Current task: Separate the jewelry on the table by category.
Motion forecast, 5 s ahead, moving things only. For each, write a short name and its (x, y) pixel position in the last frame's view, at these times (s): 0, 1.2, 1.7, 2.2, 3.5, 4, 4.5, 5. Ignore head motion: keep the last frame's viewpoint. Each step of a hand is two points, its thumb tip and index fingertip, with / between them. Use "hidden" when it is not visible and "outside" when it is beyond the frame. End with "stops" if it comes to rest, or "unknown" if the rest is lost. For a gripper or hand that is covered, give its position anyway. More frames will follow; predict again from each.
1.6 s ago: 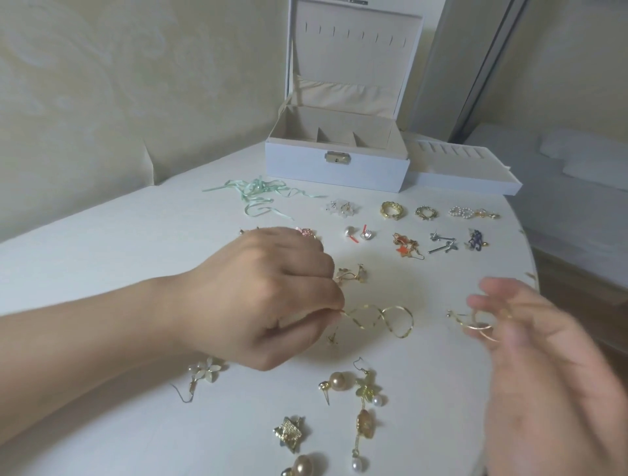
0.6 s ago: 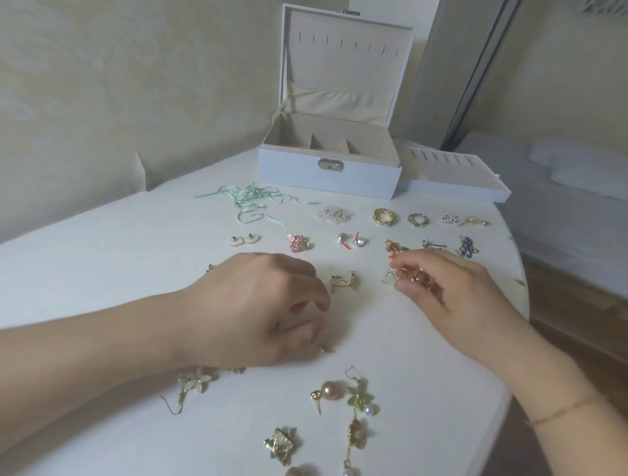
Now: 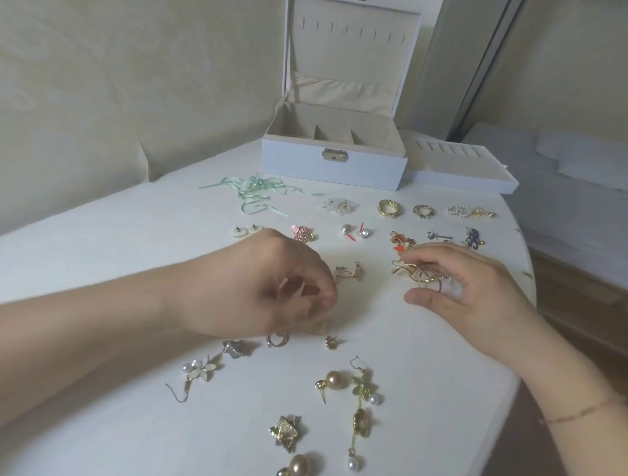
gold rectangular earring: hidden (313, 323) (317, 319) (336, 318) (419, 269) (488, 276) (474, 276) (474, 276)
gold rectangular earring: hidden (214, 328) (225, 323) (237, 317) hidden (491, 281) (483, 280) (483, 280)
left hand: (323, 301)/(332, 309) (240, 308)/(266, 294) unknown
right hand: (404, 298)/(401, 260) (320, 331)/(319, 327) (322, 322)/(323, 326) (342, 309)/(338, 308) (417, 272)/(418, 262) (485, 264)/(486, 269) (489, 259)/(484, 260) (363, 377)/(336, 370)

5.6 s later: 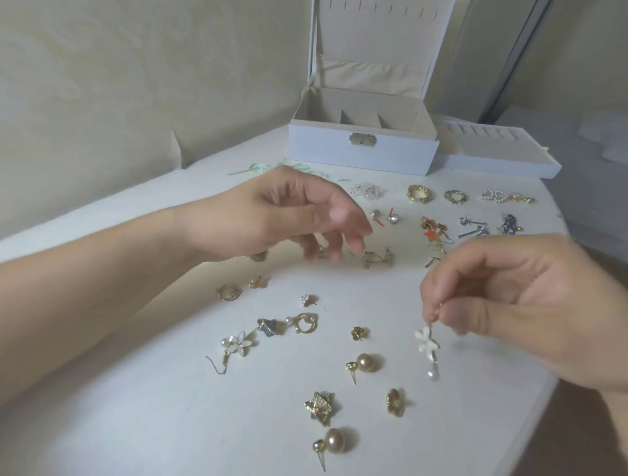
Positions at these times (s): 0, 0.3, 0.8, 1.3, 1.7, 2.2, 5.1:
white flower pearl drop earring: (427, 342) (392, 273) (376, 256) (298, 155) (300, 164) (314, 226) hidden
white flower pearl drop earring: (238, 343) (238, 343) (238, 343) (238, 343) (236, 347) (325, 232) hidden
left hand: (348, 218)/(355, 240) (368, 240)/(392, 271) (363, 248)/(372, 262) (306, 137)/(305, 147) (307, 150)/(308, 156) (329, 209)/(334, 218) unknown
right hand: (457, 332)/(440, 312) (427, 260)/(404, 241) (400, 241)/(385, 225) (311, 260)/(315, 263) (217, 364)/(215, 341) (318, 214)/(325, 216) unknown

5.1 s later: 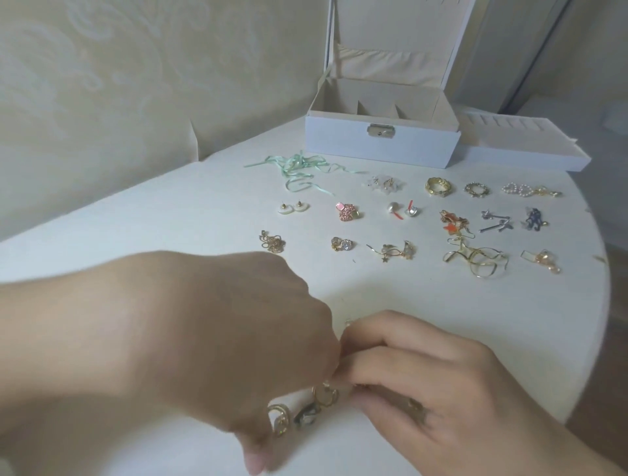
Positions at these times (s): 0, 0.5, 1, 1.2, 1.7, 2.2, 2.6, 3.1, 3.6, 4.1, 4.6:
gold ring-shaped earring: hidden hidden (328, 318) (346, 279) hidden hidden hidden hidden hidden hidden hidden
gold ring-shaped earring: hidden (323, 392) (376, 282) (357, 279) hidden hidden hidden hidden hidden hidden hidden
small crystal flower stud: (353, 324) (353, 324) (353, 324) (353, 324) (353, 324) (362, 324) (372, 322) (376, 323) (375, 321) (380, 321) (381, 325)
small crystal flower stud: (376, 319) (376, 319) (376, 319) (376, 319) (376, 319) (377, 317) (384, 322) (388, 325) (388, 328) (388, 319) (391, 318)

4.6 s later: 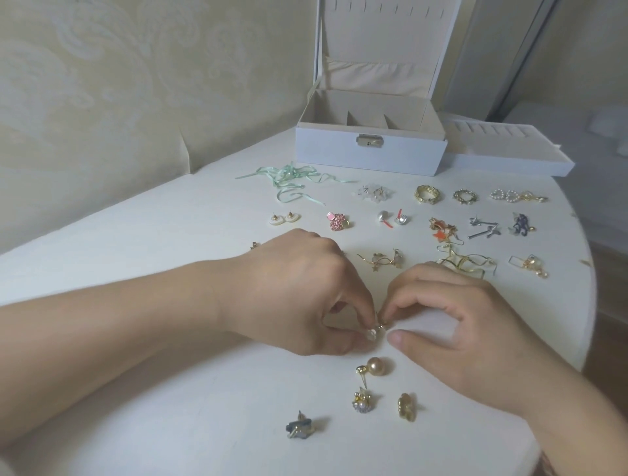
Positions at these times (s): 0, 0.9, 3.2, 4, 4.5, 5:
small crystal flower stud: (372, 335) (385, 328) hidden (397, 303) stops
small crystal flower stud: (382, 328) (392, 330) hidden (402, 305) stops
dark star-shaped earring: (299, 427) (299, 427) (299, 427) (299, 427) (299, 427) (392, 362)
round gold and crystal earring: (363, 399) (363, 399) hidden (330, 352) (327, 358) (327, 358)
left hand: (372, 342)/(374, 332) (378, 330)/(378, 327) unknown

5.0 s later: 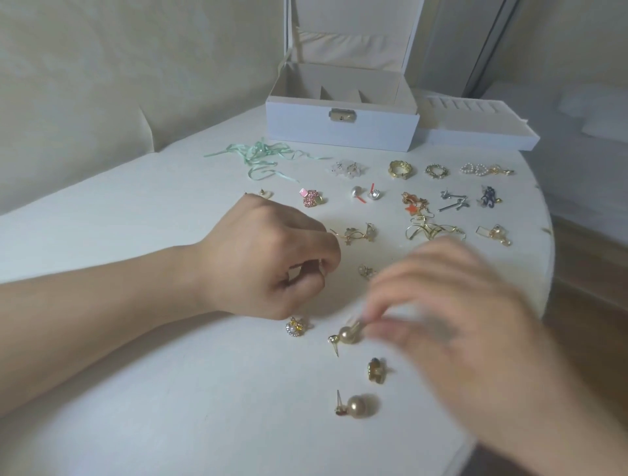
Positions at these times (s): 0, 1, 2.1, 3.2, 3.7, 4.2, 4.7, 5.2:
dark star-shaped earring: (359, 327) (424, 265) (423, 272) stops
round gold and crystal earring: (295, 327) (295, 327) hidden (347, 290) (325, 298) (268, 347) stops
white and gold rose stud: (375, 370) (375, 370) (375, 371) (378, 299) (372, 301) (403, 270) (434, 260) (444, 263)
left hand: (308, 261)/(321, 271) (307, 262)/(320, 273) (321, 316)/(331, 322) (335, 274)/(342, 274) (321, 295)/(323, 301) (262, 241)/(269, 245) (294, 218)/(298, 210) (259, 176)/(275, 178)
right hand: (358, 318)/(365, 327) (425, 275)/(426, 259) (391, 371)/(375, 357) (386, 298)/(371, 286) (382, 298)/(367, 287) (415, 268)/(397, 259) (446, 256)/(420, 257) (467, 253)/(429, 250)

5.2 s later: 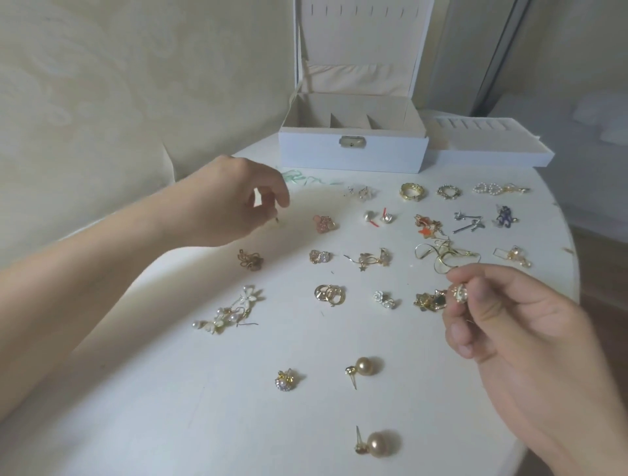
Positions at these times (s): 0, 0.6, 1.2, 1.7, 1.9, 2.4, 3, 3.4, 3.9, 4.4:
white flower pearl drop earring: (249, 295) (249, 295) (249, 295) (249, 295) (249, 295) (249, 295) (249, 295) (249, 295) (245, 303) (257, 271)
white and gold rose stud: (460, 293) (462, 305) (433, 327) (412, 341) (410, 335) (408, 314) (422, 331) (506, 295) (493, 298) (489, 298)
left hand: (273, 206)/(289, 208) (277, 218)/(300, 216) (254, 262)/(274, 236) (259, 260)/(266, 257) (267, 259)/(267, 257) (297, 235)/(295, 240) (251, 199)/(252, 202) (261, 197)/(259, 203) (246, 302)/(260, 289) (252, 277)/(255, 268)
right hand: (483, 286)/(444, 279) (494, 298)/(441, 290) (473, 331)/(419, 320) (409, 346)/(409, 352) (397, 334)/(404, 337) (410, 326)/(405, 312) (431, 329)/(423, 327) (509, 301)/(514, 276) (496, 294)/(497, 285) (490, 304)/(482, 287)

